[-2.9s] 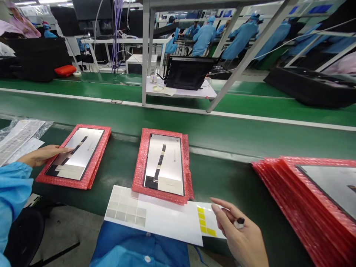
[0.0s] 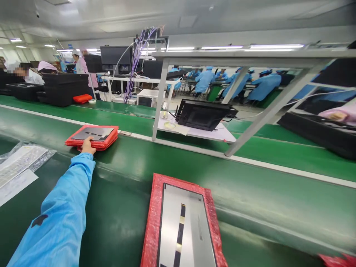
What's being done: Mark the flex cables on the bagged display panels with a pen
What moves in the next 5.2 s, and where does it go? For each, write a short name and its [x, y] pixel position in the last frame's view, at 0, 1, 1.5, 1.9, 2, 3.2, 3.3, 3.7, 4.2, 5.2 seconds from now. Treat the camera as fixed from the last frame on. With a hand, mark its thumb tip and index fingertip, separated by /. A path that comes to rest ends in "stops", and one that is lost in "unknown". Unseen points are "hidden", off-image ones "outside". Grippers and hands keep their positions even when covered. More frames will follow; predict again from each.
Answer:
stack of display panels in red bubble bags: hidden [95, 132] [102, 138] [107, 147] [110, 152] stops

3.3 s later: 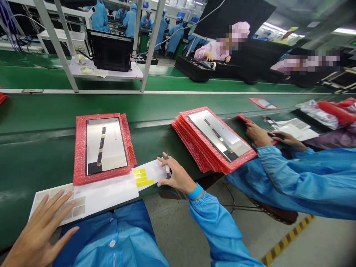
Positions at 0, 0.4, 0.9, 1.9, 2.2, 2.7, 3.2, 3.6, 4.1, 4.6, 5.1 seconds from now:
black and white pen-like tweezers: [167, 170] [172, 178] [181, 186] [223, 238] [220, 206] [158, 197] [152, 192] [169, 185] [150, 189] [145, 195] [148, 194]
white sheet of grey square stickers: [85, 200] [79, 202] [72, 202] [80, 200] [75, 200] [77, 201] [62, 203] [63, 203] [63, 200] [61, 207] [61, 205]
clear film with yellow stickers: [147, 176] [145, 181] [147, 185] [148, 184] [148, 184] [145, 182] [137, 184] [147, 181] [138, 184] [137, 187] [135, 187]
small white backing paper: [155, 171] [156, 180] [160, 185] [209, 207] hidden hidden hidden hidden hidden hidden hidden
left hand: [69, 222]/[73, 201] [79, 221]/[78, 198] [134, 209]/[140, 191] [128, 206]/[140, 191] [128, 205]/[139, 191] [122, 210]/[125, 190] [109, 214]/[112, 195] [102, 215]/[112, 201] [104, 208]/[112, 193] [103, 210]/[111, 195] [107, 208]/[109, 193]
right hand: [157, 184]/[159, 166] [160, 189]/[164, 175] [172, 188]/[170, 177] [220, 223]/[225, 225] [218, 194]/[217, 202] [146, 199]/[148, 198] [144, 197]/[142, 191] [158, 186]/[157, 184] [143, 189]/[137, 186] [138, 196]/[133, 194] [141, 197]/[134, 186]

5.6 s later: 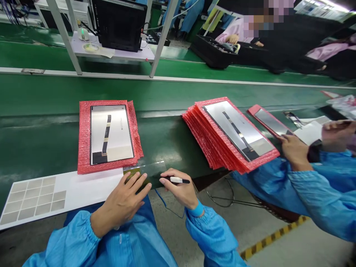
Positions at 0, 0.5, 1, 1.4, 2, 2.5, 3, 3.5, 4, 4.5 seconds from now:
black and white pen-like tweezers: [175, 179] [169, 181] [170, 181] [170, 180] [176, 173] [136, 148] [125, 145] [126, 143] stops
small yellow sticker: hidden hidden hidden hidden [149, 174] [113, 155] [106, 153] [106, 152] [106, 153] [110, 153]
left hand: [143, 199]/[151, 185] [144, 201]/[151, 185] [143, 198]/[151, 185] [144, 198]/[151, 185] [141, 200]/[150, 190] [93, 167]/[99, 163] [92, 164]/[99, 158] [92, 164]/[99, 159] [93, 169]/[103, 158] [96, 180]/[109, 158]
right hand: [160, 178]/[160, 177] [156, 181]/[157, 180] [156, 180]/[156, 180] [156, 180]/[157, 181] [159, 172]/[161, 172] [122, 150]/[128, 151] [111, 147]/[117, 149] [112, 146]/[119, 147] [112, 146]/[119, 147] [114, 144]/[121, 146]

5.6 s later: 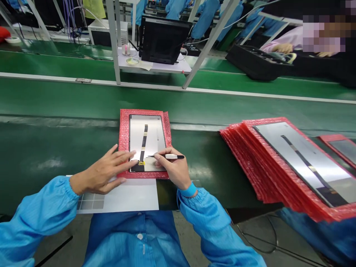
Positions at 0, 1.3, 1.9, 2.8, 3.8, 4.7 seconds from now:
black and white pen-like tweezers: [169, 156] [217, 196] [163, 196] [164, 196] [175, 164] [167, 160]
white sheet of grey square stickers: [113, 197] [149, 194] [147, 192] [144, 194] stops
small grey square sticker: hidden hidden [142, 192] [143, 194] [148, 167] [143, 164]
left hand: [121, 177]/[136, 163] [138, 211]/[145, 198] [140, 222]/[148, 201] [138, 225]/[148, 202] [133, 182]/[138, 176] [132, 170]/[138, 169]
right hand: [155, 154]/[160, 157] [196, 188]/[197, 187] [151, 194]/[152, 194] [152, 194]/[153, 195] [161, 164]/[166, 165] [154, 160]/[159, 162]

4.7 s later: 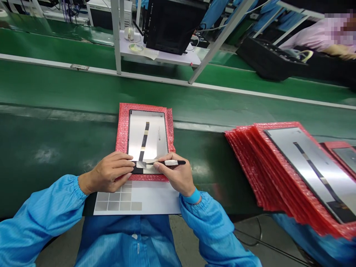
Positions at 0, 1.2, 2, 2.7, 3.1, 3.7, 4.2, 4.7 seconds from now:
black and white pen-like tweezers: [169, 162] [167, 162] [174, 161] [174, 160] [174, 161] [174, 161] [179, 163] [184, 158]
left hand: [129, 172]/[137, 171] [131, 183]/[142, 171] [134, 194]/[146, 169] [128, 191]/[147, 174] [122, 187]/[140, 169] [127, 187]/[143, 167] [129, 172]/[140, 156] [126, 139]/[118, 139]
right hand: [155, 162]/[159, 163] [154, 161]/[158, 164] [158, 157]/[163, 161] [159, 158]/[163, 161] [159, 158]/[164, 161] [159, 159]/[164, 161] [164, 158]/[165, 161] [173, 152]/[173, 147]

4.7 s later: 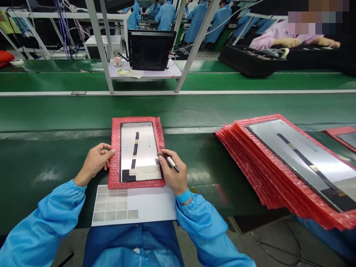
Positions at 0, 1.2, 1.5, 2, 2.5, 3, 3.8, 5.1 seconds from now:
black and white pen-like tweezers: [171, 162] [156, 170] [154, 172] [158, 170] [168, 168] [200, 180] [225, 202] [221, 199]
display panel on red bubble bag: [137, 151] [132, 151] [131, 151] [125, 153] [49, 160] [54, 160] [54, 160] hidden
small grey square sticker: [133, 172] [128, 170] [126, 169] [118, 170] [37, 179] hidden hidden hidden
left hand: [117, 150]/[112, 151] [117, 150]/[113, 156] [116, 150]/[112, 155] [114, 151]/[113, 144] [44, 161]/[44, 159] [68, 173]/[68, 166] [194, 236]/[199, 210] [193, 232]/[198, 210]
right hand: [161, 156]/[160, 152] [143, 176]/[147, 161] [142, 175]/[145, 164] [146, 174]/[150, 161] [161, 162]/[158, 156] [192, 169]/[188, 163] [210, 195]/[207, 192] [206, 194]/[205, 194]

